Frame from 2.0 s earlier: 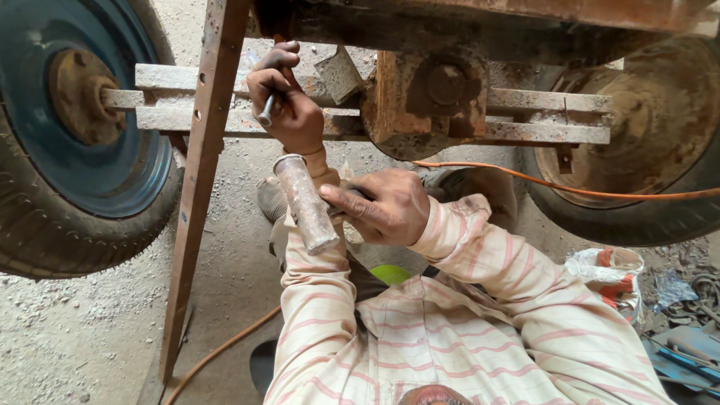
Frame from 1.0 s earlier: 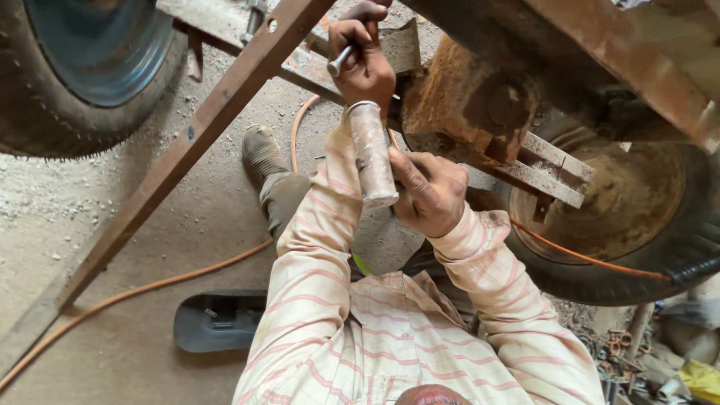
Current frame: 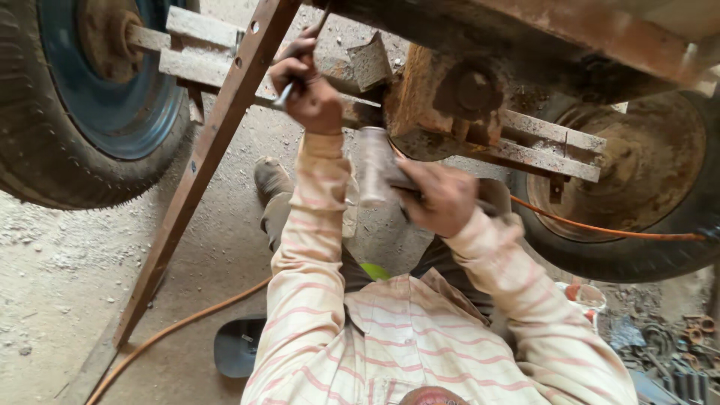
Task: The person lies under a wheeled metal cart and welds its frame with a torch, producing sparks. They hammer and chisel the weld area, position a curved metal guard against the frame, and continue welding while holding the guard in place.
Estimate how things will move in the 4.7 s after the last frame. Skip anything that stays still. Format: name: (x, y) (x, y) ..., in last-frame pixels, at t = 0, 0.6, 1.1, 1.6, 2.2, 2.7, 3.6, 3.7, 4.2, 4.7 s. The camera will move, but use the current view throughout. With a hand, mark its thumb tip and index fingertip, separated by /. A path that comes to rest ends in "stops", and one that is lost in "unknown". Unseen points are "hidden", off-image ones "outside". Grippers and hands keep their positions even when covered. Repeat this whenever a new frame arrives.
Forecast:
steel-headed hammer: (388, 172) (491, 58) (499, 107) stops
long metal file: (306, 54) (321, 197) (382, 222) (390, 93) (350, 73) (366, 76) (366, 58) (360, 56) stops
left hand: (306, 56)/(301, 65) (303, 194)/(294, 185) (390, 240)/(392, 241) (352, 173)/(369, 160) (372, 185)/(369, 176) (367, 187)/(366, 179) (365, 184)/(365, 165) (364, 184)/(363, 166) (354, 186)/(353, 165) (354, 186)/(352, 168)
right hand: (400, 187)/(400, 155) (473, 92)/(486, 65) (378, 215)/(365, 214) (384, 139)/(388, 117) (333, 87)/(350, 56) (350, 76)/(366, 47) (369, 68)/(361, 43) (372, 83)/(360, 54) (368, 76)/(356, 52) (371, 84)/(355, 63)

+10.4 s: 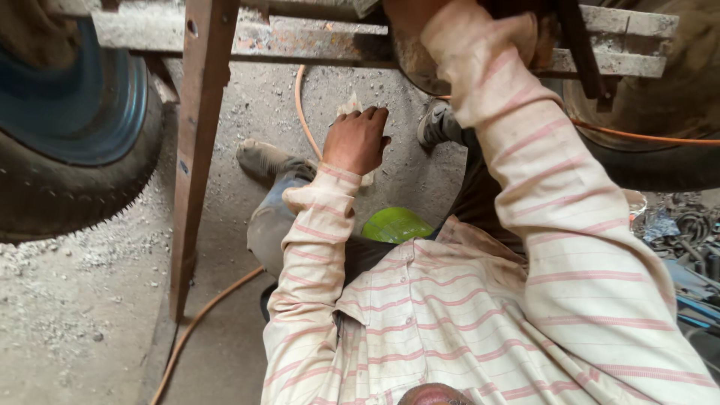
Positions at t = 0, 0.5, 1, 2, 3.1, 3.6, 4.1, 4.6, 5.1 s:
left hand: (388, 142)/(381, 119) (382, 148)/(376, 126) (380, 152)/(373, 132) (376, 155)/(372, 138) (320, 256)/(318, 247) (321, 255)/(318, 247) (319, 253)/(319, 244) (327, 239)/(323, 233) (334, 226)/(331, 220)

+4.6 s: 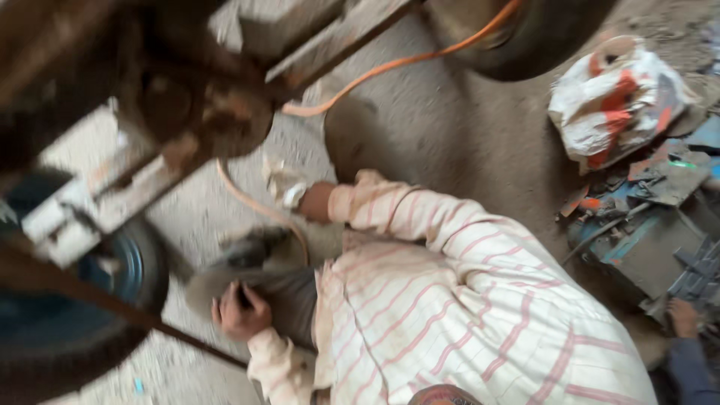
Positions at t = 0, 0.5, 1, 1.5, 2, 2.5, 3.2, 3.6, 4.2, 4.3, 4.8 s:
welding electrode holder with orange cable: outside outside outside outside outside (249, 112) (329, 16) (316, 20) (305, 22) (299, 23) (309, 33)
thin welding electrode rod: hidden hidden hidden hidden hidden hidden hidden outside outside (9, 233) (132, 391)
left hand: (243, 283)/(238, 280) (245, 270)/(241, 266) (246, 260)/(242, 256) (237, 256)/(232, 254) (240, 251)/(235, 249) (233, 270)/(227, 266) (186, 248)/(182, 242) outside/(6, 214) (28, 249)/(40, 242) (62, 272)/(76, 261) outside
right hand: (303, 223)/(284, 214) (389, 87)/(401, 68) outside outside (277, 42)/outside (262, 126)/(247, 92) (323, 34)/outside (315, 34)/(321, 3) (308, 25)/(308, 20) (303, 25)/(304, 10) (336, 23)/(309, 9)

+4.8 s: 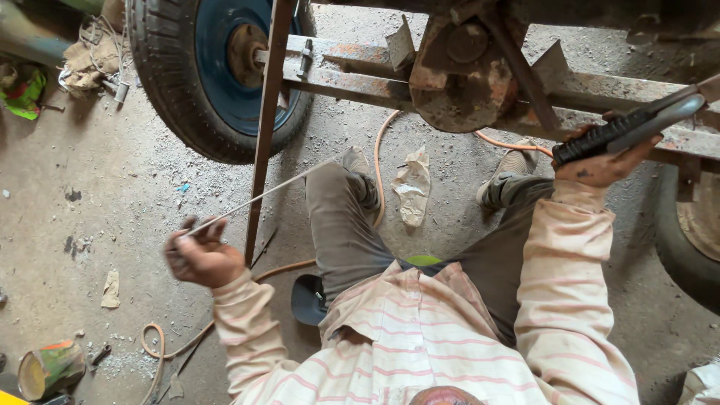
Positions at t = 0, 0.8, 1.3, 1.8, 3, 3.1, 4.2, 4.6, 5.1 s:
welding electrode holder with orange cable: (641, 124) (455, 173) (425, 186) (428, 191) (404, 212) (392, 215) (404, 196) (391, 202) (396, 191)
thin welding electrode rod: (259, 198) (312, 233) (227, 249) (264, 204) (254, 193) (246, 202) (292, 104) (294, 118) (306, 101)
left hand: (182, 232)/(188, 227) (341, 250)/(344, 244) (282, 220)/(266, 205) (325, 189)/(314, 175) (317, 184)/(312, 173) (300, 192)/(296, 182) (353, 198)/(347, 188) (353, 198)/(350, 193) (347, 194)/(344, 190)
right hand: (665, 137)/(647, 109) (453, 222)/(443, 174) (430, 230)/(408, 182) (453, 209)/(412, 189) (420, 241)/(396, 214) (411, 252)/(389, 214) (398, 241)/(399, 192) (391, 249)/(389, 211) (391, 232)/(393, 190)

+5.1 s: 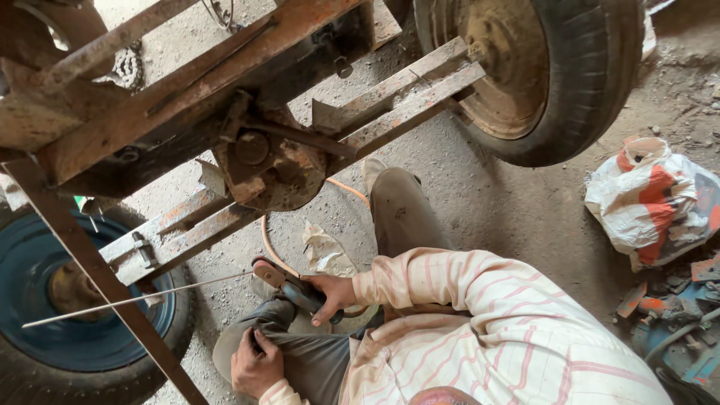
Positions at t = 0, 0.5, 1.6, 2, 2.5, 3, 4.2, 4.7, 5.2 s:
welding electrode holder with orange cable: (292, 289) (292, 287) (291, 281) (287, 282) (283, 285) (281, 288) (301, 209) (319, 209) (362, 190)
thin welding electrode rod: (141, 298) (140, 306) (142, 305) (140, 305) (135, 314) (132, 320) (120, 201) (146, 182) hidden
left hand: (255, 331)/(250, 330) (252, 330)/(248, 330) (247, 333)/(243, 321) (241, 327)/(234, 324) (237, 329)/(233, 327) (236, 330)/(230, 328) (233, 330)/(230, 328) (237, 321)/(233, 318) (245, 396)/(244, 392)
right hand: (316, 326)/(291, 290) (315, 320)/(294, 294) (307, 315)/(287, 289) (305, 316)/(286, 291) (303, 318)/(283, 294) (302, 320)/(281, 295) (320, 254)/(298, 213) (343, 221)/(312, 212) (379, 206)/(352, 203)

